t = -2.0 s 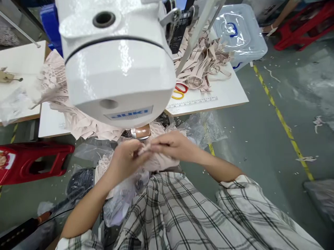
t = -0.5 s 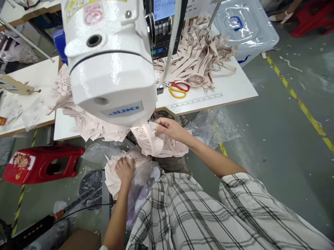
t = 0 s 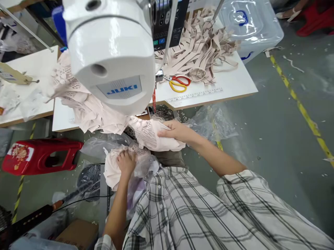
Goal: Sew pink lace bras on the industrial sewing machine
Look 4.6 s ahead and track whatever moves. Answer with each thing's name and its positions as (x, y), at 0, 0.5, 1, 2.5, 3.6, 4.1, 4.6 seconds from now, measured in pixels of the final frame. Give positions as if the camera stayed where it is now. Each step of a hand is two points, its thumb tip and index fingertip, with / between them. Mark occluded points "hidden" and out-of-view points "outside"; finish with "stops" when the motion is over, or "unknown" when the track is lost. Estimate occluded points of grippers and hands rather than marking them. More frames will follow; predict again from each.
pink lace bra: (157, 135) (177, 135) (157, 141) (157, 141) hidden hidden hidden
pink lace bra: (116, 165) (116, 165) (116, 165) (114, 165) (150, 138) (146, 127) (148, 130)
left hand: (133, 152)/(126, 149) (147, 139)/(152, 132) (111, 154)/(111, 152) (114, 171)/(115, 166) (147, 130)/(140, 138) (134, 119)/(124, 127) (129, 119)/(127, 127)

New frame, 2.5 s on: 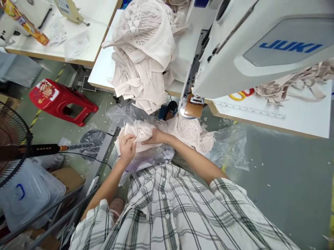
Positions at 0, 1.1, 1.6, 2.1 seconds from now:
pink lace bra: (140, 135) (210, 126) (211, 114) (198, 118)
left hand: (134, 141)/(134, 138) (204, 116)/(190, 120) (191, 98)/(179, 101) (185, 96)/(178, 103)
right hand: (140, 145)/(137, 131) (208, 118)/(212, 129) (210, 97)/(214, 110) (193, 137)/(186, 133)

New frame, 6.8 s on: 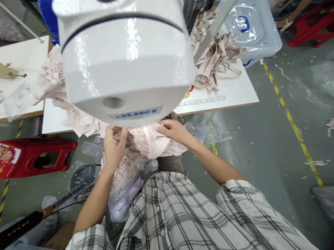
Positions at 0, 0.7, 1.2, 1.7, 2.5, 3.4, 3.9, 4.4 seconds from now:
pink lace bra: (152, 141) (157, 140) (173, 140) (163, 145) (163, 145) (159, 143) (162, 149) (156, 153)
pink lace bra: (123, 167) (123, 167) (123, 167) (123, 167) (123, 167) (123, 167) (123, 167) (79, 201)
left hand: (126, 132)/(122, 130) (136, 150)/(138, 136) (148, 155)/(148, 144) (125, 185)/(114, 166) (125, 163)/(119, 158) (128, 165)/(117, 152) (137, 165)/(126, 156) (116, 174)/(111, 174)
right hand: (155, 128)/(164, 132) (169, 134)/(173, 139) (205, 139)/(209, 140) (139, 182)/(133, 181) (139, 170)/(136, 166) (164, 141)/(165, 126) (151, 155)/(159, 141) (145, 157)/(146, 144)

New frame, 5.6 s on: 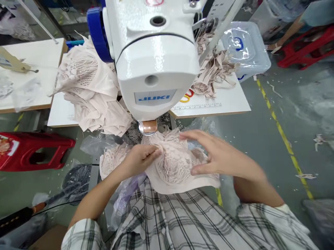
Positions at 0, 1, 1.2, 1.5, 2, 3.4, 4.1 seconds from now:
pink lace bra: (177, 165) (158, 138) (158, 137) (152, 136) (155, 138) (135, 161) (135, 161)
left hand: (161, 152)/(148, 161) (139, 123)/(129, 129) (140, 123)/(128, 129) (139, 121)/(130, 127) (139, 122)/(129, 128) (110, 172)/(111, 161) (130, 175)/(137, 167)

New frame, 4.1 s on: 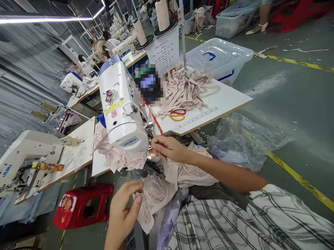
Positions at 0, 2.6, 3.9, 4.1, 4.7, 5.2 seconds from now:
black thread snips on red cord: hidden hidden (170, 149) (156, 145) (176, 164) (166, 158)
left hand: (139, 194)/(143, 187) (153, 158)/(154, 158) (148, 149)/(147, 159) (149, 148)/(149, 158) (162, 165)/(165, 160) (157, 153)/(157, 155)

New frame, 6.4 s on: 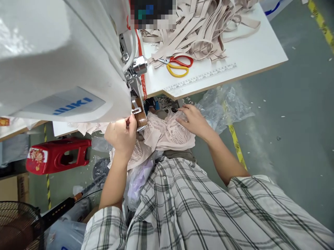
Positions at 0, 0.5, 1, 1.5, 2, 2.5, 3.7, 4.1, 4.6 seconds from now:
pink lace bra: (137, 151) (137, 151) (137, 151) (137, 151) (127, 176) hidden (168, 152) (153, 150) (144, 134)
left hand: (131, 115)/(131, 123) (132, 113)/(128, 123) (126, 137)/(126, 128) (116, 167)/(116, 168) (115, 168)/(114, 175) unknown
right hand: (177, 119)/(177, 110) (140, 114)/(131, 113) (136, 107)/(138, 112) outside outside (149, 152)/(130, 121) (177, 160)/(176, 145) (146, 137)/(156, 137) (135, 118)/(145, 117)

